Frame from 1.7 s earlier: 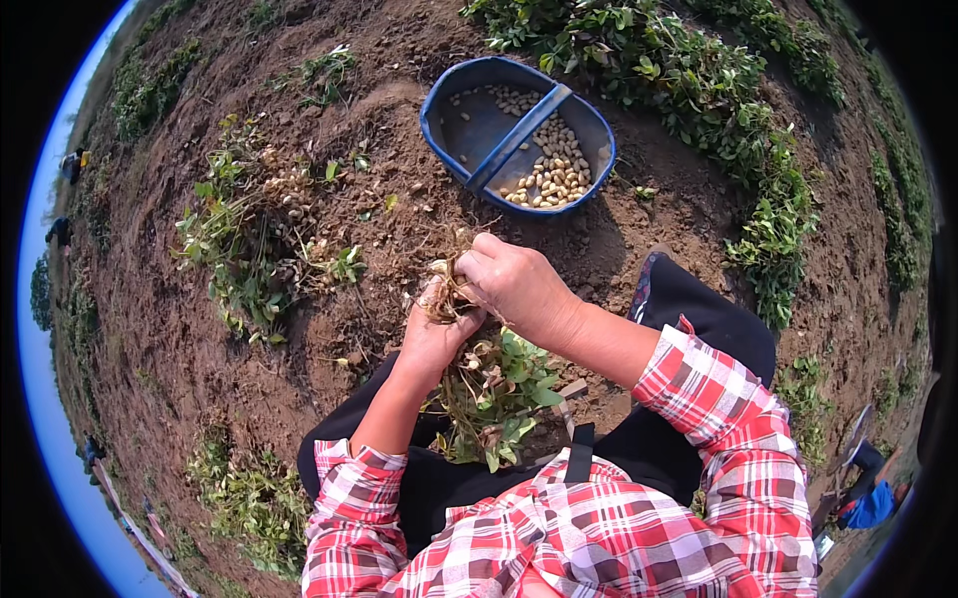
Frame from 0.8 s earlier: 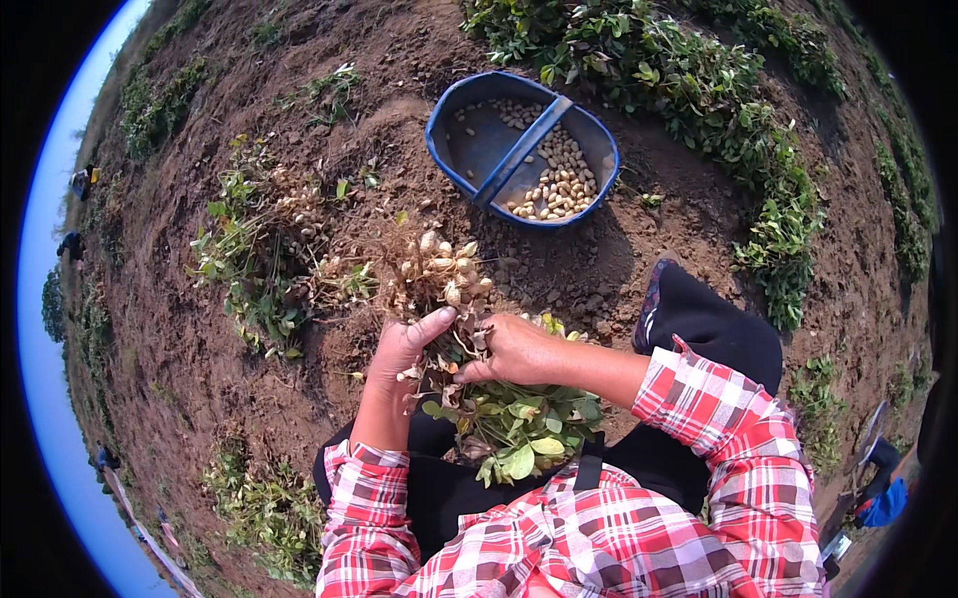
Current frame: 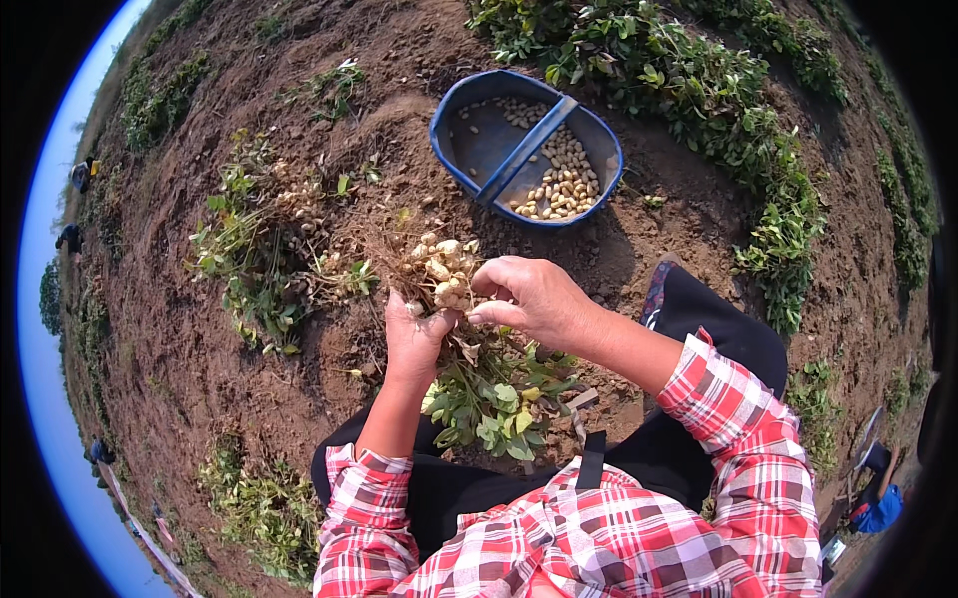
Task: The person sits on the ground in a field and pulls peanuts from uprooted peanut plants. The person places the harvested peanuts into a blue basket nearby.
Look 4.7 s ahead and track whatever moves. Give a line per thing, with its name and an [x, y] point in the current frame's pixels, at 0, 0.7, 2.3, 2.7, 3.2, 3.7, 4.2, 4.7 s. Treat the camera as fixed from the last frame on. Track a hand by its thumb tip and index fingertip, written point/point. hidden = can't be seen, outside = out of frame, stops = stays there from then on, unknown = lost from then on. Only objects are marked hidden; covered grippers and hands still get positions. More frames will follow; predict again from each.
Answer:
uprooted peanut plant: [472, 351] [470, 351] [479, 359] [480, 362] [474, 344] [489, 355] [471, 351] [490, 366]
left hand: [460, 306]/[436, 266] [447, 292]/[423, 270] [477, 302]/[461, 275] [478, 305]/[445, 276] [463, 308]/[450, 273] [497, 323]/[484, 285] [460, 307]/[453, 285] [464, 327]/[461, 296]
right hand: [476, 319]/[489, 294] [471, 387]/[496, 384] [463, 319]/[471, 304] [467, 312]/[482, 290] [513, 308]/[491, 297] [494, 309]/[498, 287] [507, 349]/[504, 342] [481, 321]/[485, 300]

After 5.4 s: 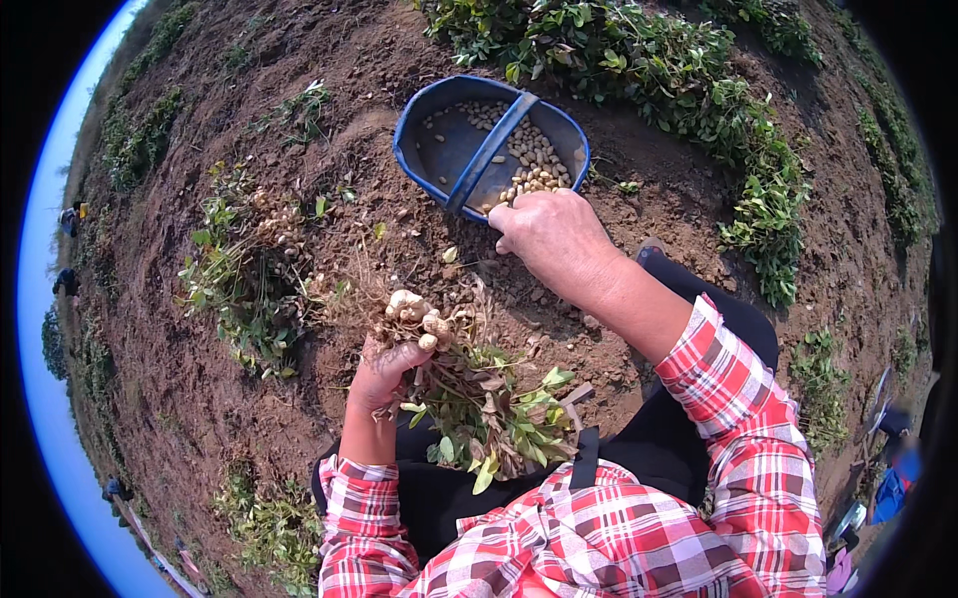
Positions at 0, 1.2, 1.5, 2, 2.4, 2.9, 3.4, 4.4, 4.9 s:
uprooted peanut plant: [457, 386] [476, 385] [501, 349] [525, 267] [559, 277] [464, 352] [477, 408] [467, 404] [455, 429]
left hand: [429, 349]/[425, 307] [477, 330]/[469, 292] [514, 289]/[484, 245] [499, 203]/[461, 196] [468, 269]/[425, 237] [455, 302]/[426, 289] [471, 320]/[452, 290] [430, 348]/[420, 321] [433, 396]/[432, 374]
right hand: [506, 252]/[512, 237] [444, 292]/[452, 288] [509, 211]/[494, 196] [478, 125]/[472, 122] [471, 89]/[464, 82] [450, 213]/[432, 204] [430, 275]/[429, 281] [434, 301]/[434, 294] [428, 346]/[423, 361]

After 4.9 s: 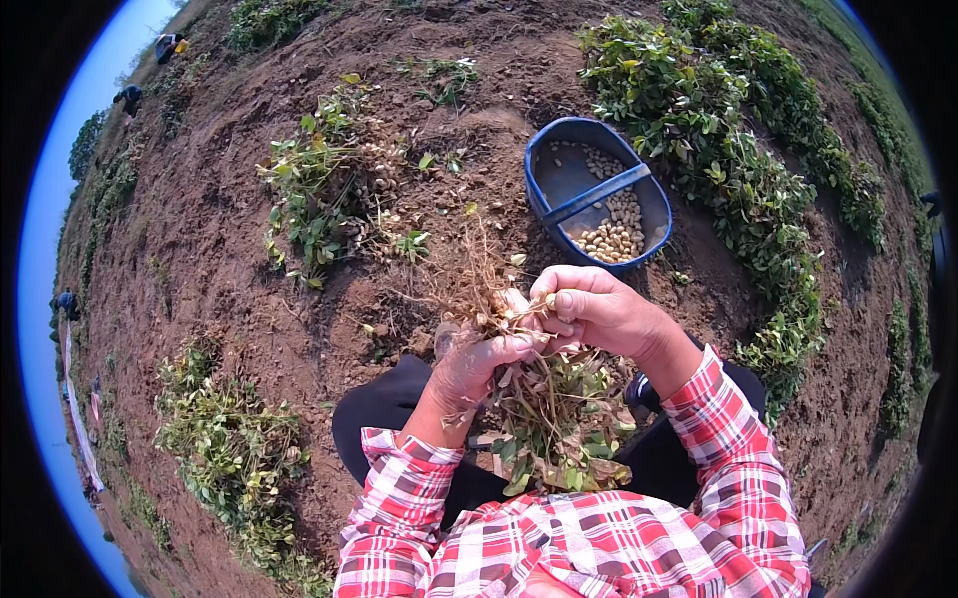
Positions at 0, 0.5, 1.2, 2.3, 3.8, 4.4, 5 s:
uprooted peanut plant: [531, 374] [536, 337] [242, 427] hidden hidden hidden hidden
uprooted peanut plant: hidden hidden hidden [326, 175] [330, 325] [388, 264] [517, 337]
left hand: [527, 339]/[528, 324] [474, 281]/[473, 279] [286, 374]/[283, 357] [338, 184]/[345, 136] [337, 300]/[350, 279] [386, 228]/[383, 223] [481, 283]/[476, 277]
right hand: [554, 294]/[538, 306] [618, 213]/[630, 186] [599, 275]/[590, 253] [573, 194]/[579, 197] [571, 191]/[577, 194] [403, 258]/[412, 245] [502, 353]/[511, 321]

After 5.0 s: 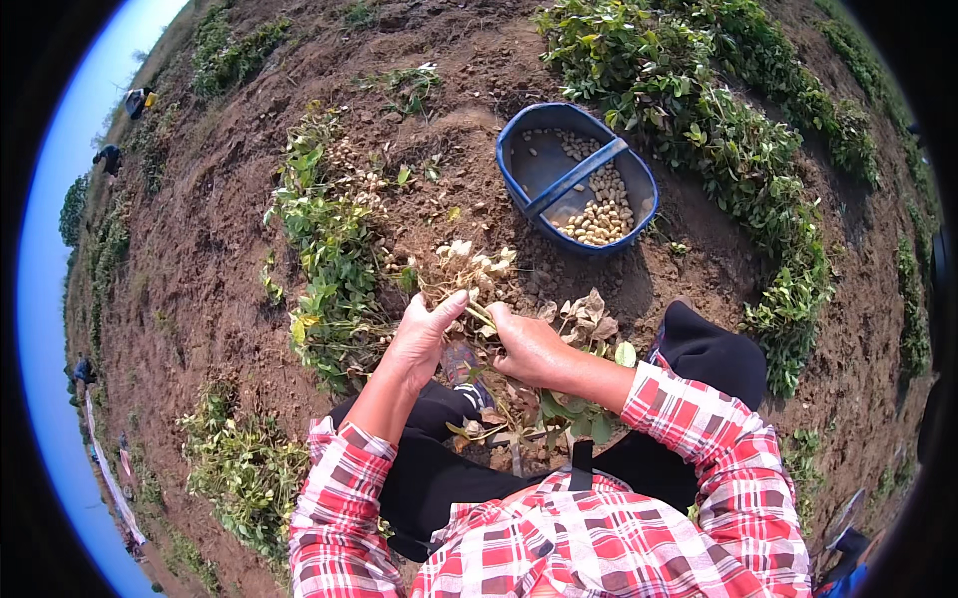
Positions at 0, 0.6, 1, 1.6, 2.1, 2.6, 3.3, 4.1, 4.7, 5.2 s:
uprooted peanut plant: [509, 336] [509, 384] [521, 389] [511, 389] [504, 379] [506, 376] [494, 365] [503, 368] [493, 375] [497, 375]
left hand: [462, 290]/[460, 283] [495, 309]/[492, 292] [518, 309]/[519, 303] [514, 313]/[510, 301] [511, 334]/[512, 304] [515, 325]/[507, 301] [492, 296]/[491, 276] [501, 309]/[497, 282] [486, 309]/[481, 287] [500, 314]/[503, 292]
right hand: [498, 354]/[502, 321] [520, 337]/[530, 305] [512, 332]/[516, 306] [520, 332]/[527, 316] [533, 347]/[536, 341] [537, 345]/[539, 338] [584, 258]/[582, 230] [500, 345]/[521, 352] [511, 353]/[518, 343] [534, 310]/[540, 287]

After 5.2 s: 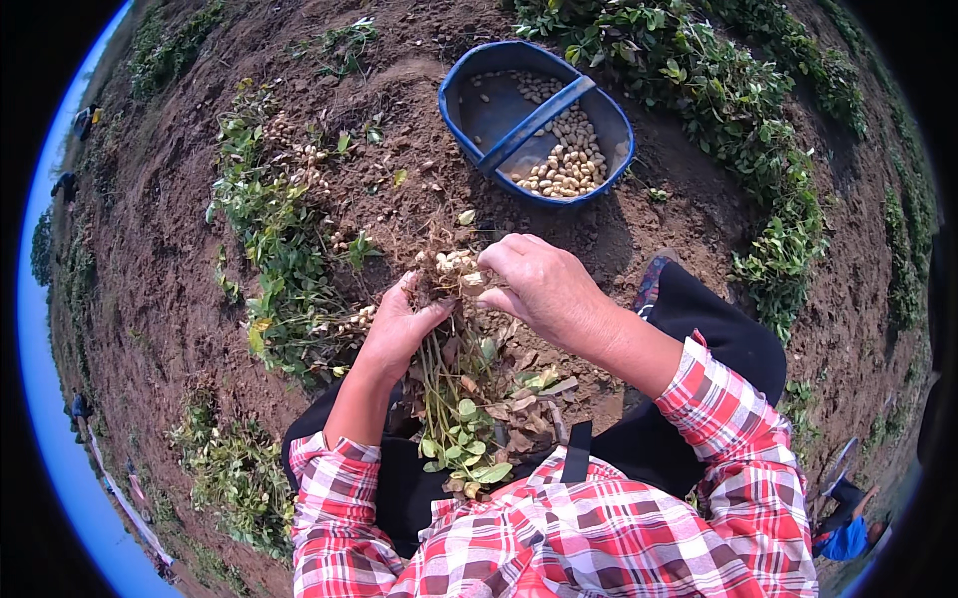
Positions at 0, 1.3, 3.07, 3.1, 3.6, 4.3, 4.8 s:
uprooted peanut plant: [457, 374] [444, 381] [441, 408] [440, 409] [436, 434] [445, 412] [443, 411]
left hand: [453, 301]/[455, 272] [409, 303]/[425, 273] [456, 306]/[462, 296] [455, 308]/[462, 299] [448, 355]/[457, 379] [437, 311]/[458, 317] [446, 319]/[455, 301]
right hand: [491, 296]/[494, 268] [479, 331]/[471, 292] [479, 315]/[471, 285] [478, 317]/[473, 288] [478, 339]/[498, 346] [467, 322]/[471, 296] [514, 236]/[529, 196]

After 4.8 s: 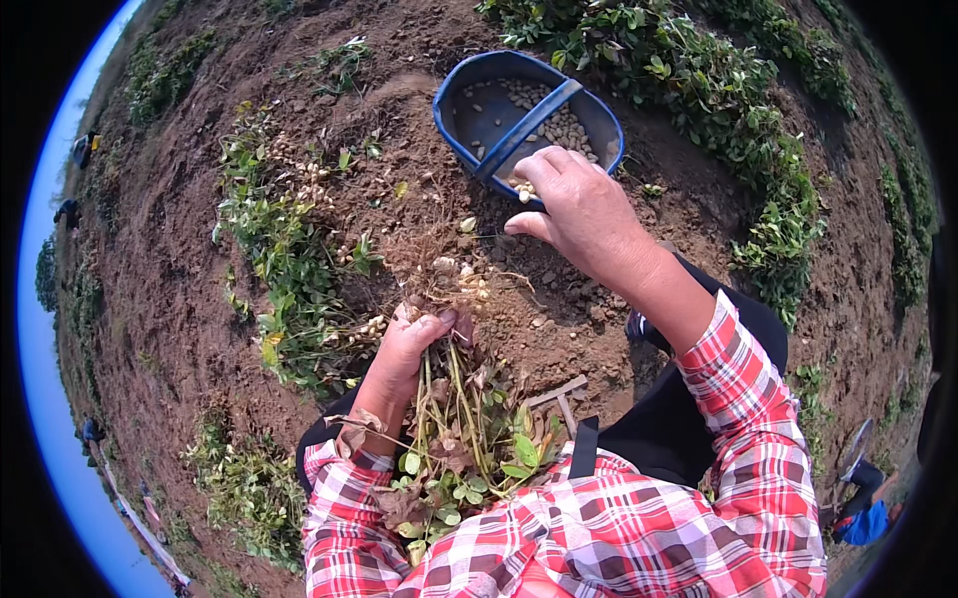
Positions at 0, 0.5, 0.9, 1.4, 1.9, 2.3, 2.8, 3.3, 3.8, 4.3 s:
left hand: [450, 317]/[459, 301] [455, 299]/[447, 279] [472, 321]/[470, 295] [469, 314]/[471, 296] [475, 340]/[485, 322] [445, 363]/[461, 325] [481, 338]/[493, 318] [478, 325]/[484, 327] [471, 321]/[479, 321] [446, 299]/[460, 283]
right hand: [510, 234]/[521, 195] [468, 342]/[465, 327] [474, 316]/[466, 292] [487, 318]/[485, 299] [518, 356]/[516, 336] [507, 221]/[504, 181] [453, 290]/[467, 312] [444, 277]/[471, 287] [508, 116]/[520, 146] [433, 286]/[435, 277]

